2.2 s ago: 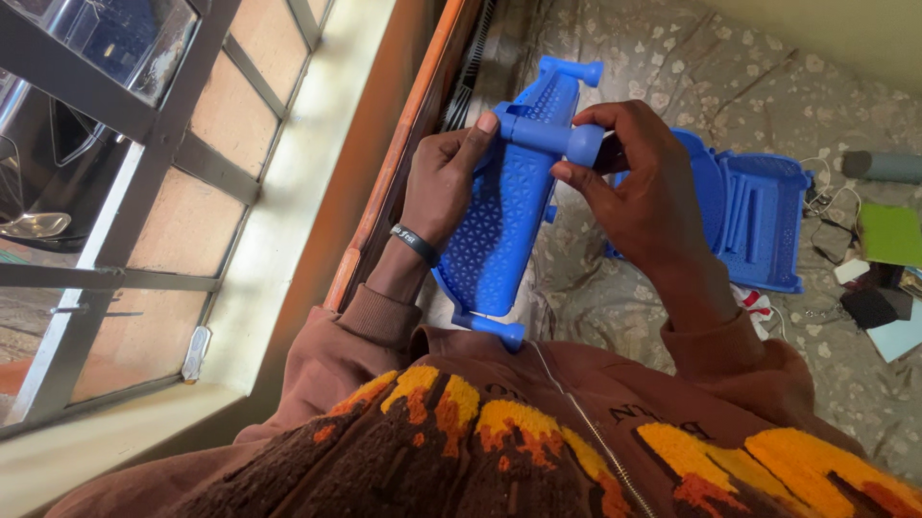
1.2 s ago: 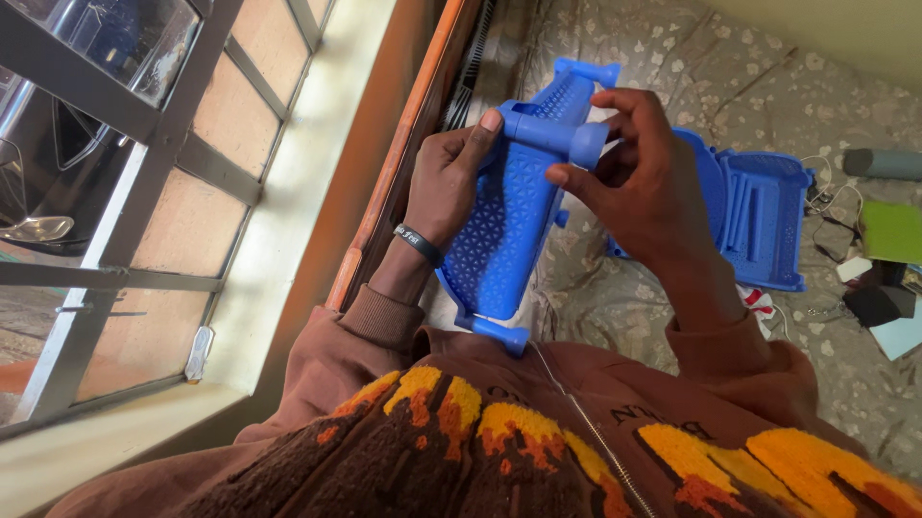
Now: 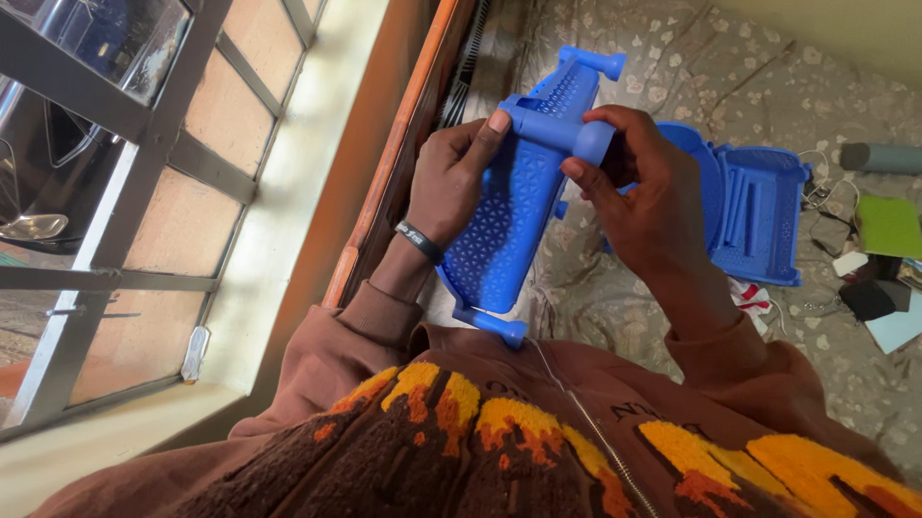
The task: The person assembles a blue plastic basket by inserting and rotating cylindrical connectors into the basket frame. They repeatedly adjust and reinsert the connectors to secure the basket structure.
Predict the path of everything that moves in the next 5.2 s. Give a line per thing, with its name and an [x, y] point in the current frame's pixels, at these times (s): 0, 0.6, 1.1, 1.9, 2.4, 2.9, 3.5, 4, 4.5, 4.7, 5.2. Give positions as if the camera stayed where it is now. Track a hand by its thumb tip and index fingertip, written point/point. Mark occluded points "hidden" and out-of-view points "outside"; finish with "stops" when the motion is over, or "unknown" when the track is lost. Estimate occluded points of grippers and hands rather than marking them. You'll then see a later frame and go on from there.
blue perforated plastic basket: [519, 194] [532, 197] [528, 212] [521, 181] [545, 162] [550, 171] [550, 178] [557, 159] [536, 189] [545, 199] [563, 165]
short blue connector with flared foot: [571, 135] [582, 147] [584, 167] [578, 151] [585, 141] [582, 159] [581, 152] [582, 161] [584, 163] [578, 153] [605, 166]
left hand: [505, 113]/[494, 159] [521, 124]/[510, 160] [520, 110]/[504, 165] [508, 101]/[498, 144] [547, 135]/[544, 120] [533, 126]/[536, 114] [571, 215]/[547, 110] [560, 203]/[534, 95] [544, 194]/[544, 106] [565, 208]/[557, 113] [577, 203]/[550, 91]
right hand: [562, 161]/[589, 118] [611, 122]/[598, 183] [555, 170]/[589, 135] [545, 184]/[602, 109] [626, 81]/[637, 25] [600, 103]/[615, 62] [613, 110]/[620, 40] [620, 120]/[632, 58] [528, 199]/[533, 104] [596, 138]/[580, 54] [639, 147]/[671, 28]

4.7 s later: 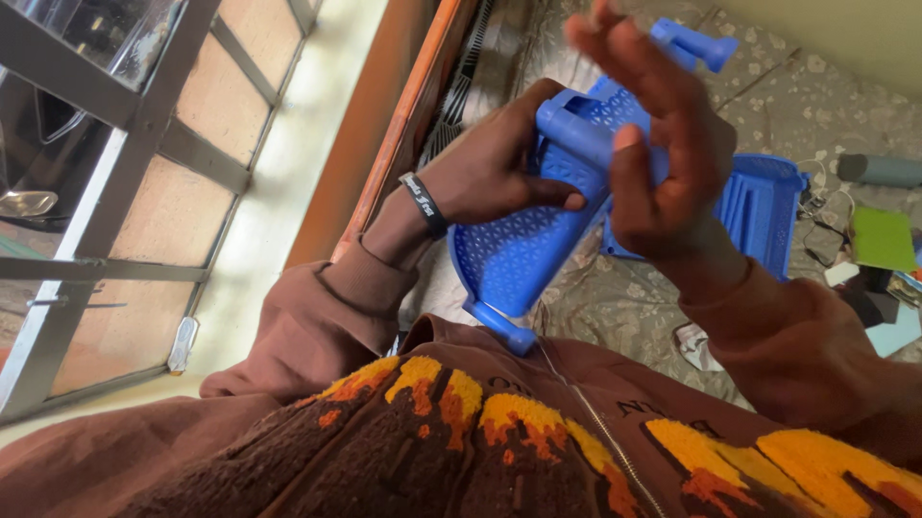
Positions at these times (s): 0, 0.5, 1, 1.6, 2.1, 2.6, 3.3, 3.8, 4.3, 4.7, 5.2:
blue perforated plastic basket: [559, 194] [578, 160] [583, 137] [573, 121] [634, 138] [608, 135] [585, 138] [598, 181] [601, 133] [595, 132] [596, 146]
short blue connector with flared foot: [602, 148] [624, 164] [631, 170] [623, 254] [616, 283] hidden hidden [469, 84] [453, 104] [442, 117] [430, 133]
left hand: [578, 205]/[577, 107] [590, 200]/[571, 84] [594, 199]/[567, 92] [591, 227]/[627, 186] [581, 248]/[613, 191] [483, 176]/[491, 129] [433, 190]/[440, 132] [420, 198]/[429, 176] [433, 188]/[424, 117] [406, 99]/[413, 99] [442, 95]/[458, 90]
right hand: [621, 133]/[615, 45] [661, 146]/[705, 26] [663, 151]/[689, 60] [654, 197]/[623, 203] [649, 219]/[648, 205] [695, 221]/[691, 228] [664, 216]/[696, 184] [737, 210]/[728, 176] [729, 185]/[732, 151] [777, 154]/[760, 103] [769, 137]/[738, 130]

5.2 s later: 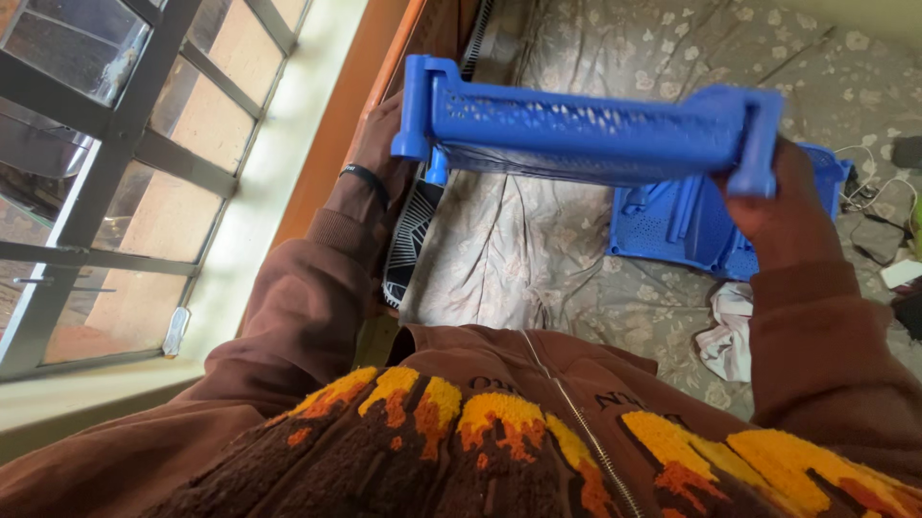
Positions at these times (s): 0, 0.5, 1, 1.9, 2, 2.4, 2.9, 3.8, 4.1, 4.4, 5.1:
blue perforated plastic basket: [583, 129] [580, 145] [535, 176] [516, 218] [516, 221] [516, 225] [528, 222] [528, 219] [508, 219] stops
short blue connector with flared foot: [412, 127] [426, 115] [416, 252] hidden hidden hidden hidden hidden hidden hidden hidden
long blue plastic tube: hidden hidden hidden [658, 178] [658, 178] [658, 178] [658, 178] [658, 178] [658, 178] [658, 178] [608, 200]
left hand: [419, 87]/[437, 81] [399, 76]/[444, 111] [419, 187]/[425, 171] [440, 241]/[432, 201] [445, 247]/[449, 202] [441, 254]/[454, 222] [462, 256]/[447, 214] [488, 261]/[464, 222] [558, 255]/[550, 232] [595, 243]/[597, 227] [559, 228]/[556, 226]
right hand: [773, 107]/[738, 102] [771, 120]/[723, 115] [670, 196]/[663, 199] [573, 268]/[579, 250] [568, 276]/[584, 252] [568, 283]/[591, 252] [592, 261]/[598, 252] [602, 269]/[609, 261] [618, 264]/[618, 260] [619, 207]/[619, 215] [589, 239]/[582, 248]

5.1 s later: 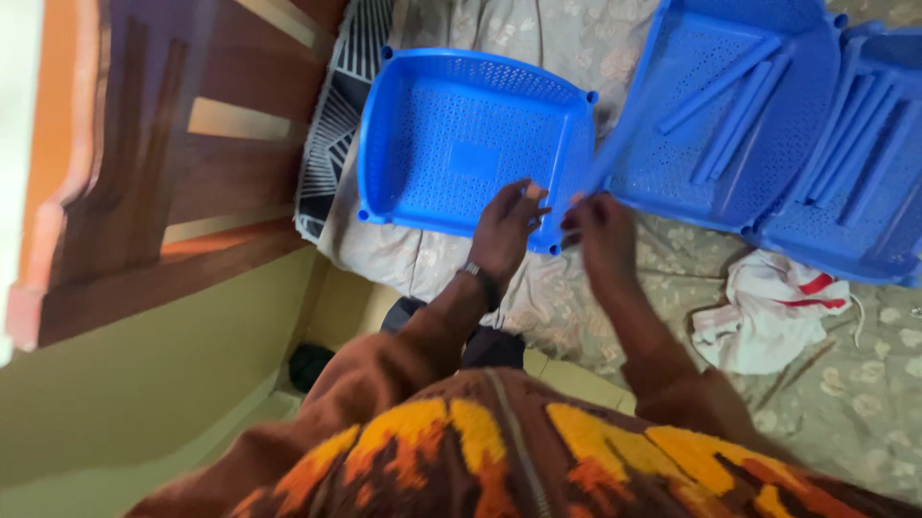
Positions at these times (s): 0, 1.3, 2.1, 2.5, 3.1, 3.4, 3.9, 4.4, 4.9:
blue perforated plastic basket: [475, 151] [475, 151] [475, 151] [475, 151] [475, 151] [475, 151] [475, 151] [493, 155] [491, 136]
long blue plastic tube: [611, 150] [473, 137] [350, 193] [324, 180] [442, 164] [451, 189] [468, 216] [476, 225] [486, 212]
left hand: [539, 188]/[538, 181] [418, 187]/[458, 232] [220, 131]/[301, 116] [231, 126]/[250, 158] [294, 166]/[332, 128] [328, 208]/[360, 188] [388, 206]/[409, 209] [396, 183]/[413, 198] [405, 151]/[410, 158]
right hand: [582, 199]/[572, 210] [465, 88]/[458, 111] [431, 235]/[422, 192] [402, 174]/[402, 197] [524, 164]/[497, 200] [535, 176]/[512, 215] [542, 208]/[533, 236] [549, 225]/[544, 255] [551, 228]/[554, 255]

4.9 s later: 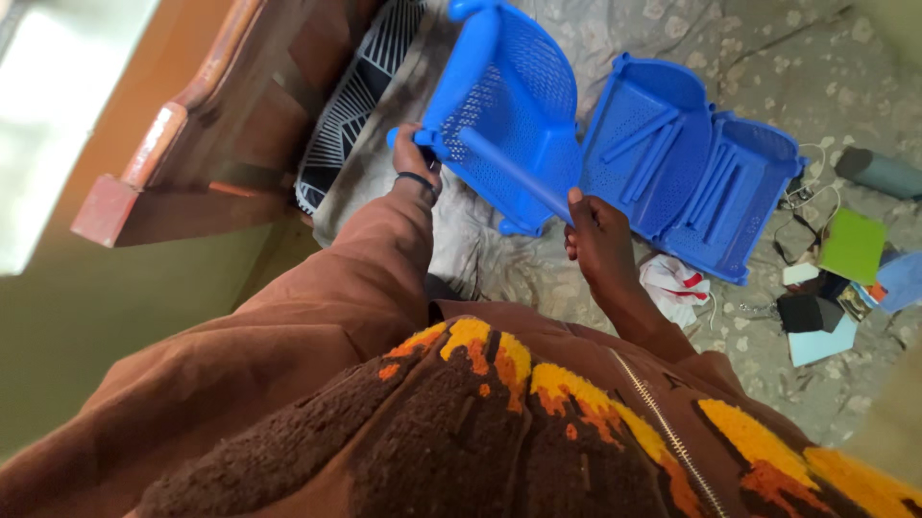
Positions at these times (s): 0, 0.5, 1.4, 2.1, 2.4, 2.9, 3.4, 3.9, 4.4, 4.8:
blue perforated plastic basket: [504, 122] [459, 104] [380, 141] [293, 87] [291, 82] [270, 76] [267, 73] [257, 70] [304, 77] [316, 92]
short blue connector with flared foot: [399, 138] [358, 89] outside outside outside outside outside outside outside outside
long blue plastic tube: [519, 176] [550, 144] outside outside outside outside outside outside [566, 18] [558, 44]
left hand: [416, 119]/[419, 127] [368, 69]/[385, 71] [441, 96]/outside outside outside outside outside [391, 14]/outside [435, 43]/outside [447, 71]/outside
right hand: [571, 195]/[564, 221] [614, 186]/[610, 178] [546, 53]/[504, 49] [708, 45]/[735, 1] [701, 41]/outside [697, 19]/outside [703, 17]/outside [601, 72]/outside [520, 55]/outside [513, 64]/[519, 13]

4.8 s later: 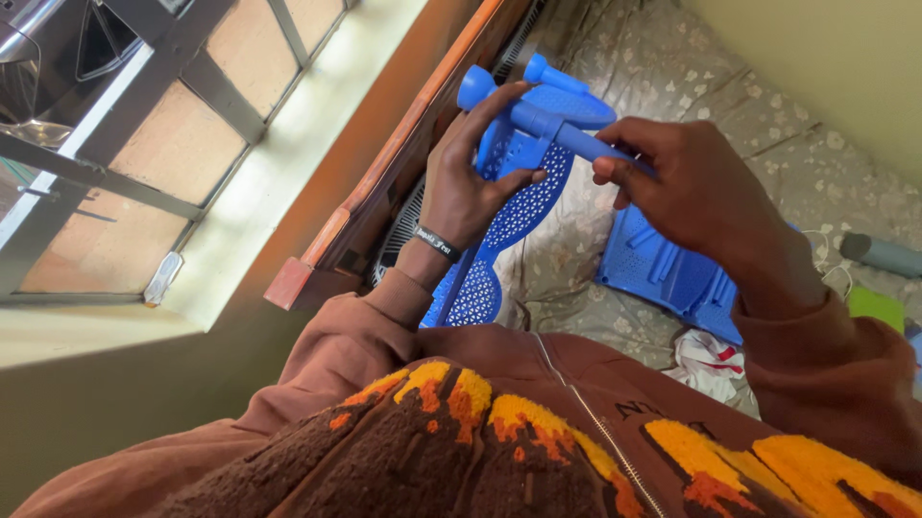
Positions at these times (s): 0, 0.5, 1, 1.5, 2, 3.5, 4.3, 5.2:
blue perforated plastic basket: [511, 194] [512, 201] [509, 199] [510, 192] [499, 191] [520, 178] [524, 197] [533, 208]
short blue connector with flared foot: [484, 94] [486, 102] [480, 103] [490, 106] [469, 91] [455, 64] [488, 86] [495, 88]
long blue plastic tube: [622, 161] [613, 168] [606, 168] [612, 171] [620, 157] [676, 92] [628, 149] [609, 141]
left hand: [548, 179]/[519, 80] [556, 179]/[522, 92] [549, 175]/[516, 94] [554, 175]/[524, 101] [541, 157]/[502, 82] [551, 113]/[486, 46] [552, 141]/[520, 77] [559, 142]/[541, 86]
right hand: [593, 174]/[595, 145] [577, 171]/[588, 153] [581, 174]/[579, 154] [584, 194]/[592, 161] [586, 165]/[591, 150] [681, 80]/[678, 85] [622, 154]/[613, 135] [596, 155]/[599, 133]

